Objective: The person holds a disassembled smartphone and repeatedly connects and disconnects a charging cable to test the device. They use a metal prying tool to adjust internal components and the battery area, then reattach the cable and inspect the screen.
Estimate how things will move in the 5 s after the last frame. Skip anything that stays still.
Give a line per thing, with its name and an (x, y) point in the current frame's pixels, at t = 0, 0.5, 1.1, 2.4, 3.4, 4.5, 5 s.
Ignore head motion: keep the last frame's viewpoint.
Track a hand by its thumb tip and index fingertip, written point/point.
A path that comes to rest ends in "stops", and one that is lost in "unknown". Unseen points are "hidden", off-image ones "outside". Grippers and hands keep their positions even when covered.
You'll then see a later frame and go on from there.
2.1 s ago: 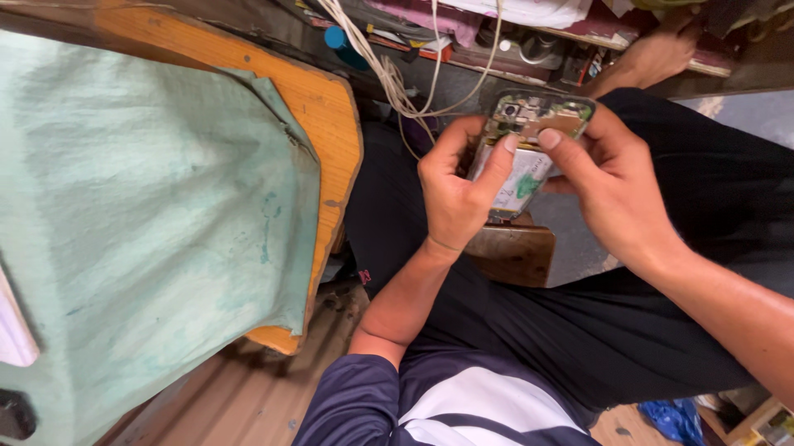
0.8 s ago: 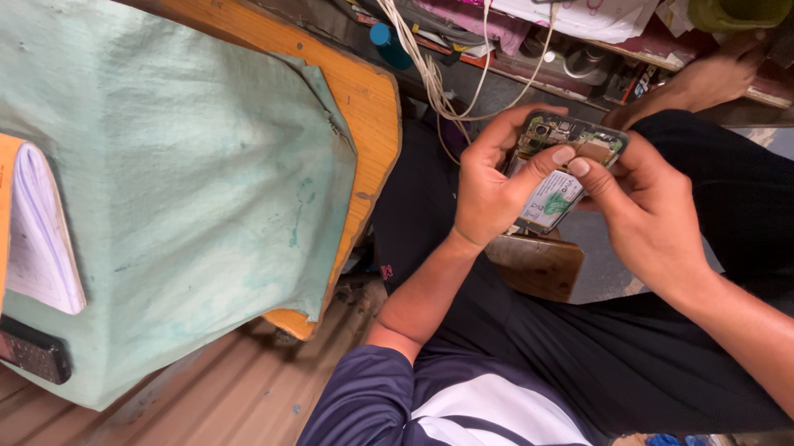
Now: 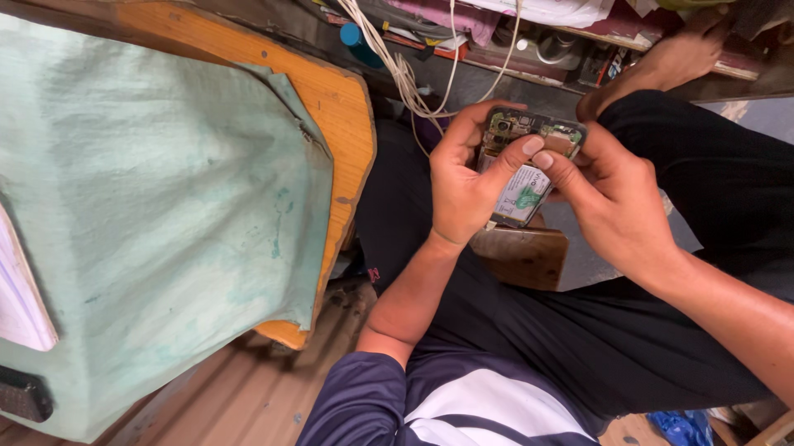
disassembled smartphone: (526, 165) (526, 165) (512, 160) (507, 159) (510, 159) (513, 170) (515, 181)
white charging cable: (418, 140) (418, 140) (414, 135) (412, 135) hidden (440, 125) (442, 129)
left hand: (535, 144)/(519, 116) (534, 144)/(516, 117) (517, 134)/(501, 111) (518, 139)/(492, 94) (519, 171)/(481, 121) (521, 230)/(511, 199) (527, 200)/(514, 163)
right hand: (545, 159)/(540, 144) (544, 160)/(539, 144) (546, 161)/(531, 148) (544, 167)/(533, 150) (541, 186)/(541, 154) (556, 183)/(524, 172) (544, 173)/(534, 154)

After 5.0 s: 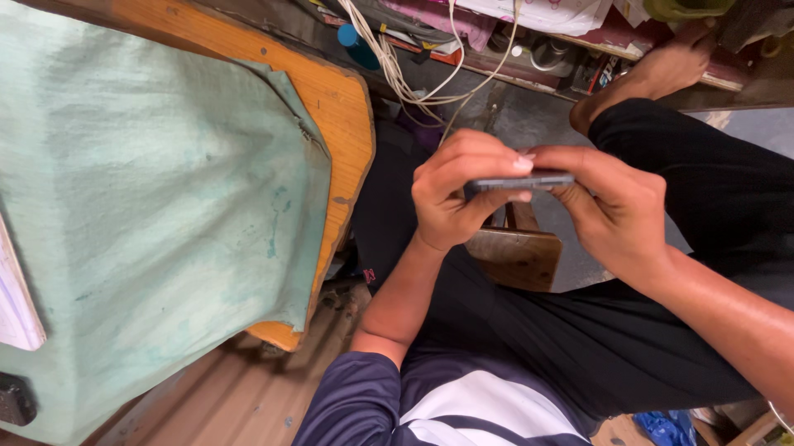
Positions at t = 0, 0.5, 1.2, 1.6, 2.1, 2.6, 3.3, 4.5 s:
disassembled smartphone: (519, 182) (541, 123) (500, 82) (506, 71) (501, 72) (499, 69) (513, 73) (529, 82)
white phone battery with green tab: hidden (554, 177) (528, 127) (523, 121) (524, 123) (514, 125) (511, 110) (522, 112)
white charging cable: (447, 129) (452, 156) (457, 183) (474, 183) (464, 182) (461, 182) (489, 185) (500, 190)
left hand: (531, 201)/(519, 163) (511, 174)/(509, 125) (479, 122)/(481, 94) (465, 110)/(476, 90) (468, 113)/(475, 89) (470, 116)/(472, 94) (475, 120)/(479, 87) (509, 166)/(498, 91)
right hand: (546, 175)/(537, 155) (579, 123)/(565, 119) (558, 136)/(551, 123) (556, 139)/(550, 120) (567, 132)/(563, 116) (561, 137)/(552, 121) (528, 166)/(551, 116) (534, 158)/(562, 117)

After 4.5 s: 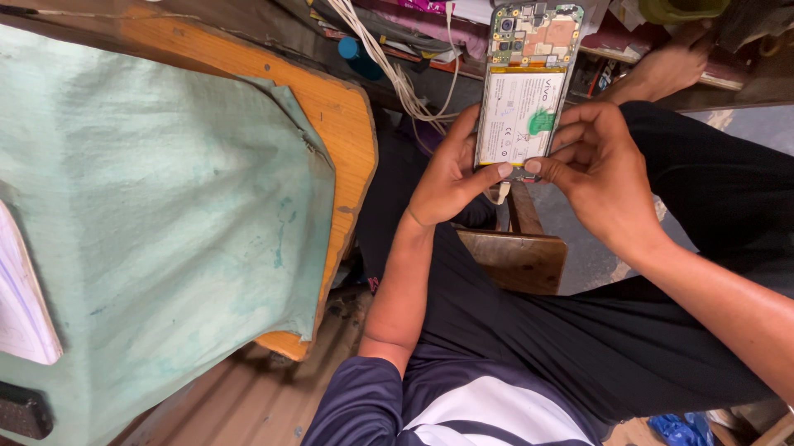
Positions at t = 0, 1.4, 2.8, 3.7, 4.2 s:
disassembled smartphone: (526, 89) (539, 113) (541, 114) (531, 114) (517, 111)
white phone battery with green tab: (520, 119) (522, 141) (520, 144) (518, 136) (511, 133)
left hand: (509, 171)/(496, 99) (507, 151)/(503, 117) (503, 151)/(498, 122) (510, 138)/(507, 113) (502, 136)/(499, 110)
right hand: (533, 163)/(560, 123) (581, 116)/(597, 95) (598, 113)/(601, 105) unknown

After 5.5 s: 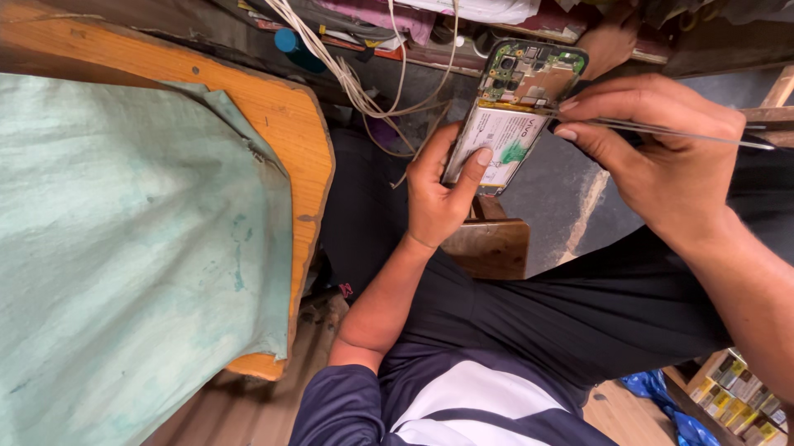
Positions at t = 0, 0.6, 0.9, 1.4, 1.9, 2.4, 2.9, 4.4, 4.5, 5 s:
disassembled smartphone: (514, 114) (518, 117) (520, 119) (504, 102) (500, 93) (506, 96) (538, 111) (529, 125) (528, 134) (525, 206)
white phone battery with green tab: (501, 146) (504, 148) (504, 151) (498, 136) (496, 122) (501, 123) (526, 137) (520, 155) (520, 165) hidden
metal tweezers prying tool: (658, 129) (664, 120) (682, 79) (674, 63) (565, 93) (573, 88) (637, 65) (626, 86) (644, 103) hidden
white charging cable: hidden hidden hidden hidden (483, 193) (486, 195) (413, 142) (435, 139) (439, 141) (452, 157)
left hand: (486, 153)/(477, 126) (488, 156)/(479, 127) (487, 156)/(480, 127) (479, 144)/(471, 120) (478, 135)/(477, 113) (500, 151)/(485, 115) (518, 164)/(504, 131) (518, 176)/(498, 138) (519, 187)/(498, 145) (486, 228)/(495, 203)
right hand: (563, 125)/(578, 115) (566, 120)/(574, 109) (586, 106)/(599, 94) (615, 108)/(592, 102) (531, 138)/(534, 121) (536, 130)/(540, 114) (575, 100)/(586, 79) (590, 115)/(610, 94) (590, 121)/(610, 99) (610, 199)/(620, 182)

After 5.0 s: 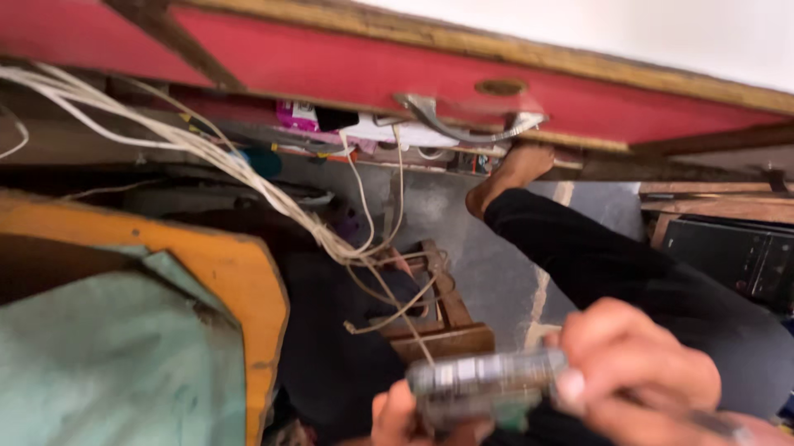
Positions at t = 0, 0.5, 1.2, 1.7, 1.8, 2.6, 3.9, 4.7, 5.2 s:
disassembled smartphone: (484, 387) hidden hidden hidden hidden (467, 279) (502, 280) (521, 272) (521, 274)
white phone battery with green tab: hidden hidden hidden hidden hidden (458, 311) (492, 302) (511, 295) (508, 297)
metal tweezers prying tool: hidden hidden hidden hidden hidden (553, 231) (584, 242) (591, 248) (598, 246)
white charging cable: (407, 322) (406, 314) (409, 318) (409, 319) (406, 316) (361, 314) (392, 308) (415, 301) (413, 300)
left hand: (449, 405)/(454, 366) (473, 407)/(477, 380) (474, 410)/(477, 381) (469, 405)/(473, 374) (466, 403)/(470, 373) (456, 337)/(438, 290) (488, 321)/(469, 276) (508, 314)/(490, 275) (505, 315)/(487, 274)
right hand: (562, 391)/(568, 380) (645, 396)/(590, 421) (632, 399)/(580, 419) (627, 393)/(579, 414) (610, 395)/(581, 404) (516, 272)/(505, 257) (542, 271)/(550, 242) (547, 266)/(571, 224) (551, 269)/(573, 235)

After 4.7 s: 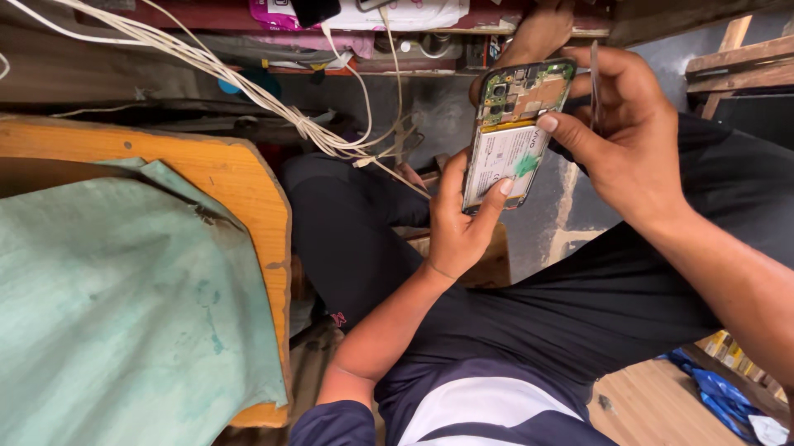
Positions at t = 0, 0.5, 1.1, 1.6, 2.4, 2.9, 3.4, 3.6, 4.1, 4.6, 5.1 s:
disassembled smartphone: (516, 134) (517, 137) (505, 139) (507, 142) (510, 141) (506, 125) (513, 129) (511, 129) (521, 104) (533, 102) (502, 129)
white phone battery with green tab: (507, 164) (504, 166) (495, 167) (495, 169) (497, 171) (495, 159) (498, 160) (496, 161) (505, 135) (513, 127) (483, 157)
metal tweezers prying tool: (594, 89) (603, 85) (596, 86) (592, 87) (589, 90) (590, 94) (590, 98) (585, 91) (578, 98) (571, 105) (563, 114)
white charging cable: (407, 182) (404, 181) (394, 183) (393, 182) (395, 186) (388, 187) (381, 188) (382, 189) (379, 182) (380, 170) (379, 196)
left hand: (505, 184)/(485, 146) (502, 186)/(481, 143) (491, 184)/(475, 144) (490, 186)/(473, 149) (493, 187)/(475, 148) (487, 179)/(467, 149) (493, 183)/(479, 151) (493, 185)/(478, 151) (489, 179)/(457, 128) (508, 191)/(466, 133) (509, 176)/(495, 133)
right hand: (544, 122)/(571, 64) (549, 124)/(574, 77) (549, 127)/(565, 78) (545, 128)/(562, 85) (538, 128)/(563, 93) (562, 118)/(559, 90) (541, 122)/(536, 105) (539, 120)/(527, 107) (559, 100)/(560, 89) (574, 101)/(574, 100) (520, 142)/(529, 137)

